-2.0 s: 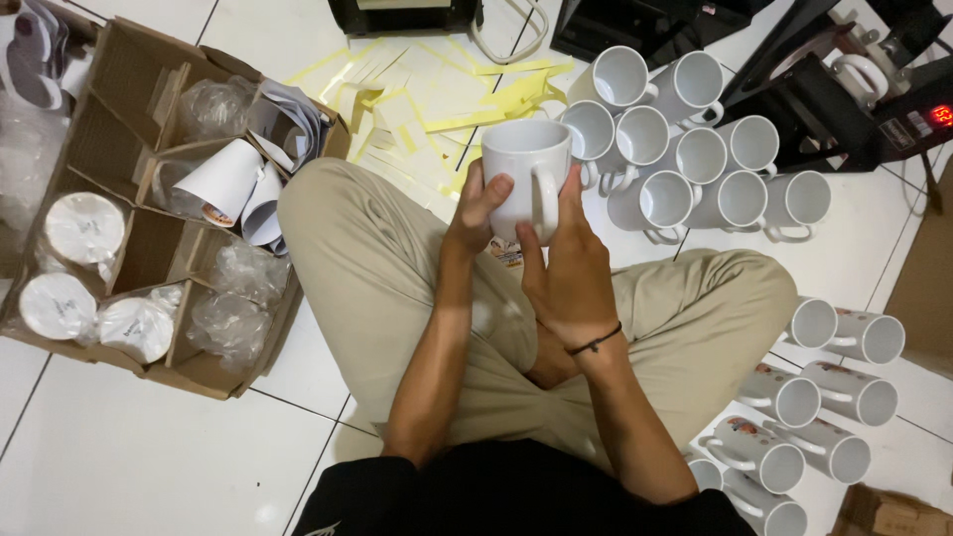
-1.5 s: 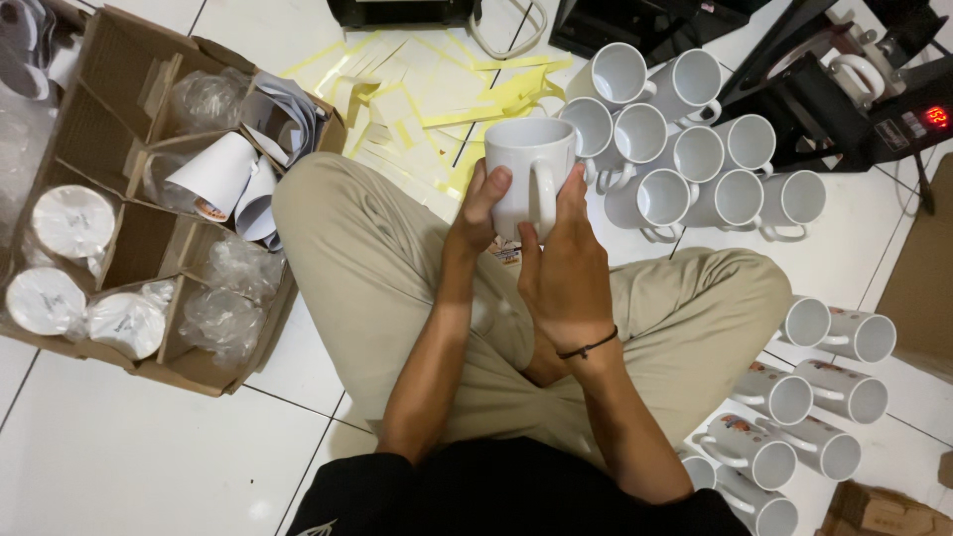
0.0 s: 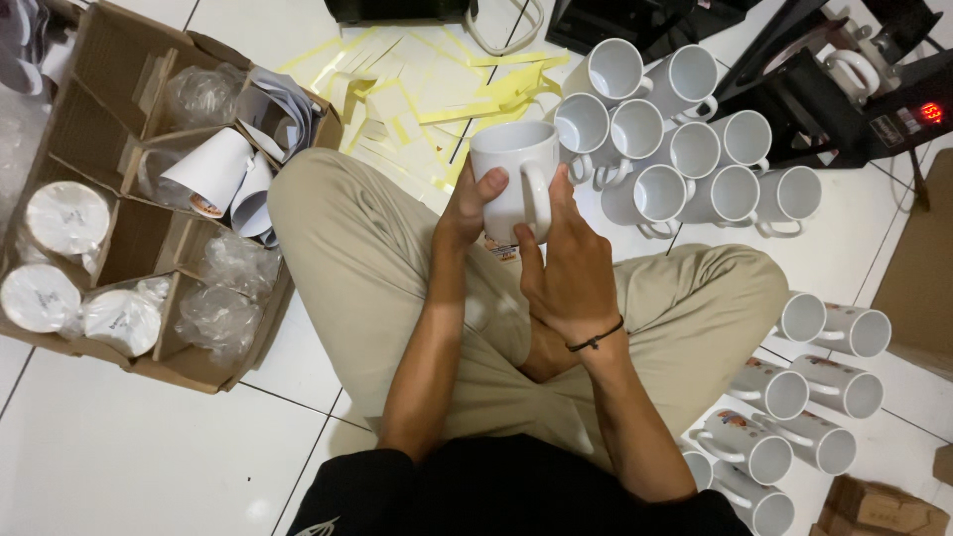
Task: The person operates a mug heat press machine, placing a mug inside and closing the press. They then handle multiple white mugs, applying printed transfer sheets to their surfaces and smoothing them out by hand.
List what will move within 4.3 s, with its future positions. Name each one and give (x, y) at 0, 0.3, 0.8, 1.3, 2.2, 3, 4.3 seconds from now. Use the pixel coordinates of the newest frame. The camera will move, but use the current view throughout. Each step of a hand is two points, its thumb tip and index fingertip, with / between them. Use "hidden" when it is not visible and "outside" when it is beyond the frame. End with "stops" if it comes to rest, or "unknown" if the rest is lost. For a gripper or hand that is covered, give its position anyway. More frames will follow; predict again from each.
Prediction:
white ceramic mug: (515, 177) (515, 179) (512, 178) (503, 177) (501, 168) (498, 168) (526, 167)
left hand: (523, 182)/(522, 146) (516, 185)/(520, 145) (515, 193)/(519, 150) (505, 190)/(516, 152) (515, 196)/(517, 151) (515, 197)/(517, 156) (550, 189)/(538, 149)
right hand: (523, 234)/(565, 172) (524, 238)/(562, 180) (527, 238)/(560, 183) (520, 233)/(546, 177) (525, 225)/(543, 168) (525, 223)/(538, 166) (515, 220)/(569, 170)

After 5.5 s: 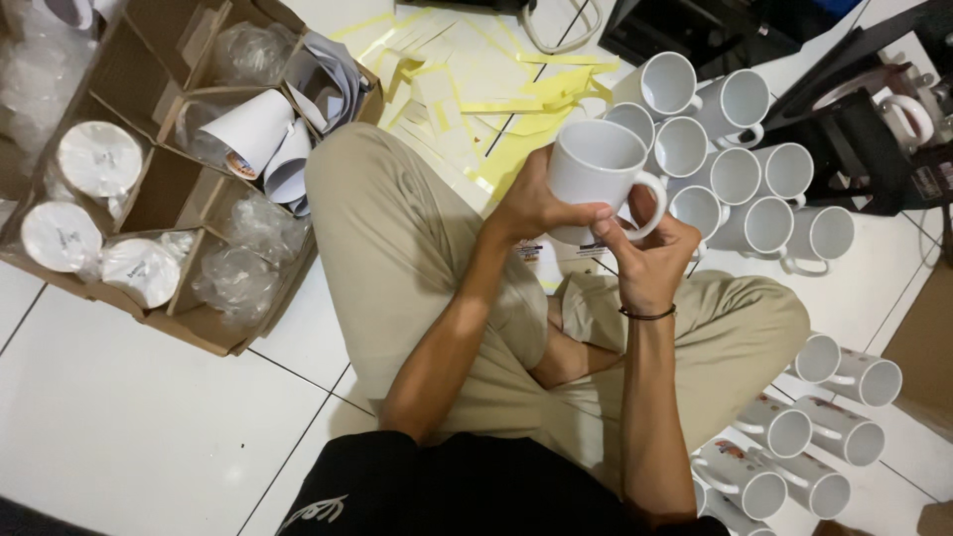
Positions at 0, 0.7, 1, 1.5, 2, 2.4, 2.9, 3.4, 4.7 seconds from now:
white ceramic mug: (594, 179) (445, 107) (457, 104) (461, 101) (467, 96) stops
left hand: (614, 226)/(597, 162) (505, 146)/(400, 119) (513, 151)/(419, 115) (511, 136)/(420, 105) (517, 126)/(443, 87) (518, 127)/(447, 87) (520, 125)/(449, 86) (519, 126)/(446, 86) (520, 132)/(430, 104)
right hand: (597, 224)/(616, 202) (502, 217)/(493, 199) (485, 221)/(479, 210) (484, 204)/(487, 179) (492, 203)/(495, 194) (494, 199)/(496, 184) (497, 191)/(499, 176) (496, 185)/(494, 166) (562, 151)/(590, 141)

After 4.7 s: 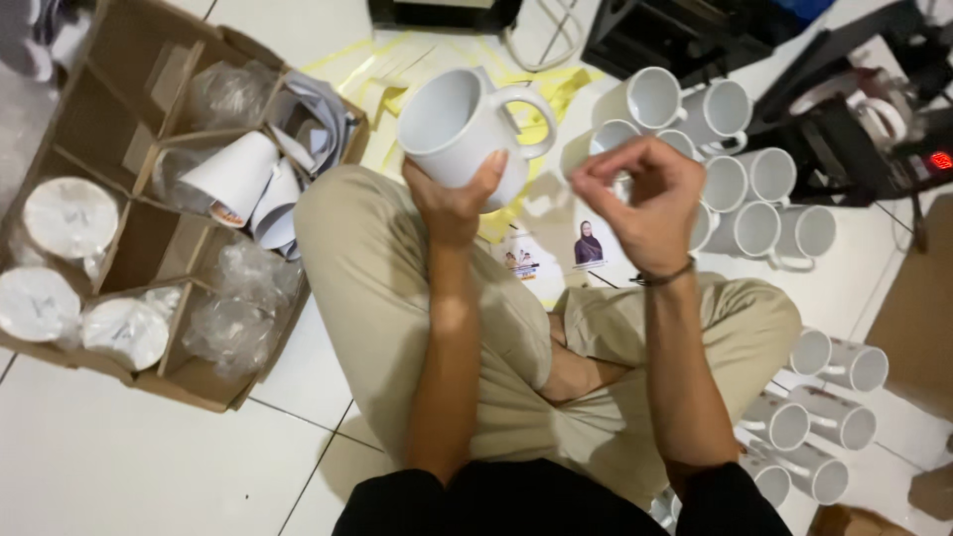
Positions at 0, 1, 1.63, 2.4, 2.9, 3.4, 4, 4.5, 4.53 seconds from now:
white transfer sheet: hidden (476, 85) (478, 89) (494, 89) (502, 94) stops
small strip of tape: (564, 194) hidden (504, 127) hidden hidden hidden hidden hidden hidden
left hand: (514, 162)/(420, 138) (509, 158)/(427, 142) (494, 171)/(430, 142) (508, 184)/(416, 148) (513, 189)/(436, 153) (516, 187)/(437, 154) (519, 182)/(442, 142) (519, 186)/(438, 149) (519, 186)/(438, 150)
right hand: (564, 188)/(592, 178) (483, 186)/(549, 109) (508, 145)/(537, 117) (494, 243)/(487, 230) (492, 250)/(483, 238) (490, 248)/(483, 240) stops

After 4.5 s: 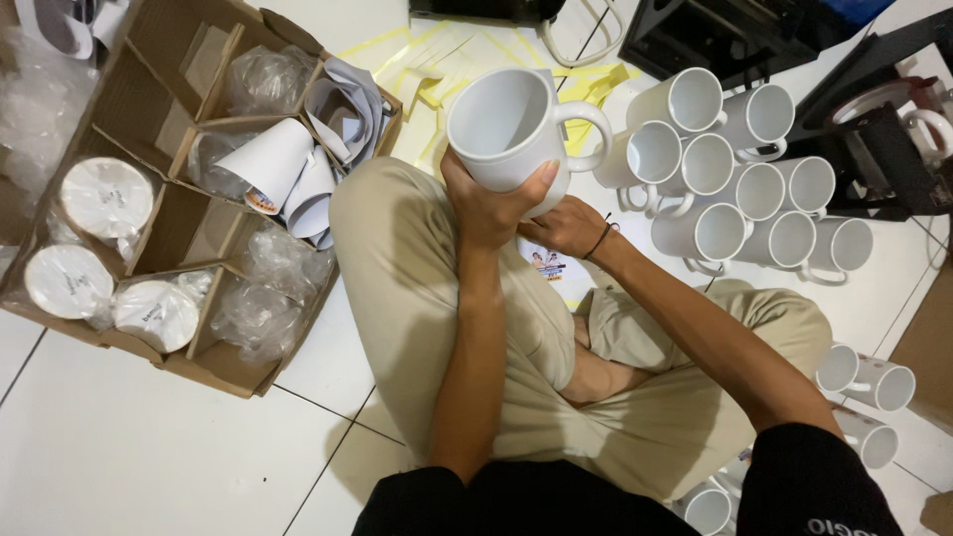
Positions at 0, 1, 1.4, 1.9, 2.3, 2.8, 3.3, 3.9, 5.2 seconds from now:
white ceramic mug: (508, 137) (512, 239) (561, 396) (562, 401) (558, 382) (617, 398) (744, 402) (724, 377) (776, 320)
white transfer sheet: (548, 83) (562, 223) (635, 378) (620, 375) (621, 356) (679, 382) (766, 362) hidden (793, 278)
small strip of tape: hidden (705, 264) (701, 421) (677, 424) (692, 412) hidden hidden hidden hidden
left hand: (554, 180)/(472, 140) (531, 288)/(524, 202) (570, 367)/(605, 331) (586, 368)/(599, 325) (593, 337)/(599, 312) (640, 464)/(682, 349) (743, 486)/(790, 354) (731, 444)/(765, 351) (721, 364)/(735, 251)
right hand: (514, 235)/(506, 228) (712, 267)/(718, 259) (696, 393)/(688, 391) (663, 396)/(674, 378) (662, 362)/(674, 340) (664, 471)/(692, 352) (820, 471)/(794, 411) (746, 367)/(752, 393) (821, 353)/(793, 385)

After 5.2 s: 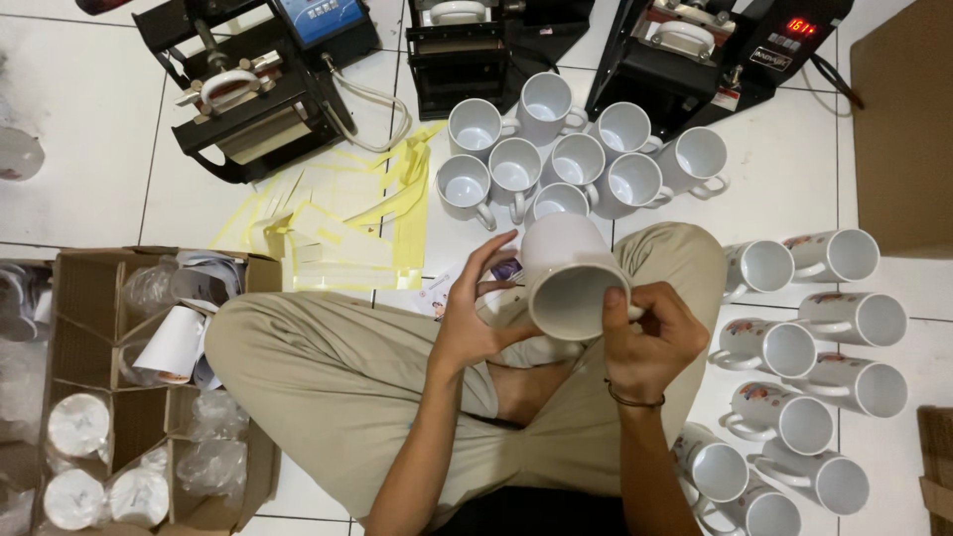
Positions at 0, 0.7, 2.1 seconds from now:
white ceramic mug: (573, 278) (552, 276) (431, 235)
white transfer sheet: (564, 238) (517, 263) hidden
left hand: (551, 339)/(508, 242) (521, 340)/(498, 254) (418, 277)/(368, 247)
right hand: (618, 289)/(624, 326) (594, 281)/(592, 322) (465, 255)/(480, 247)

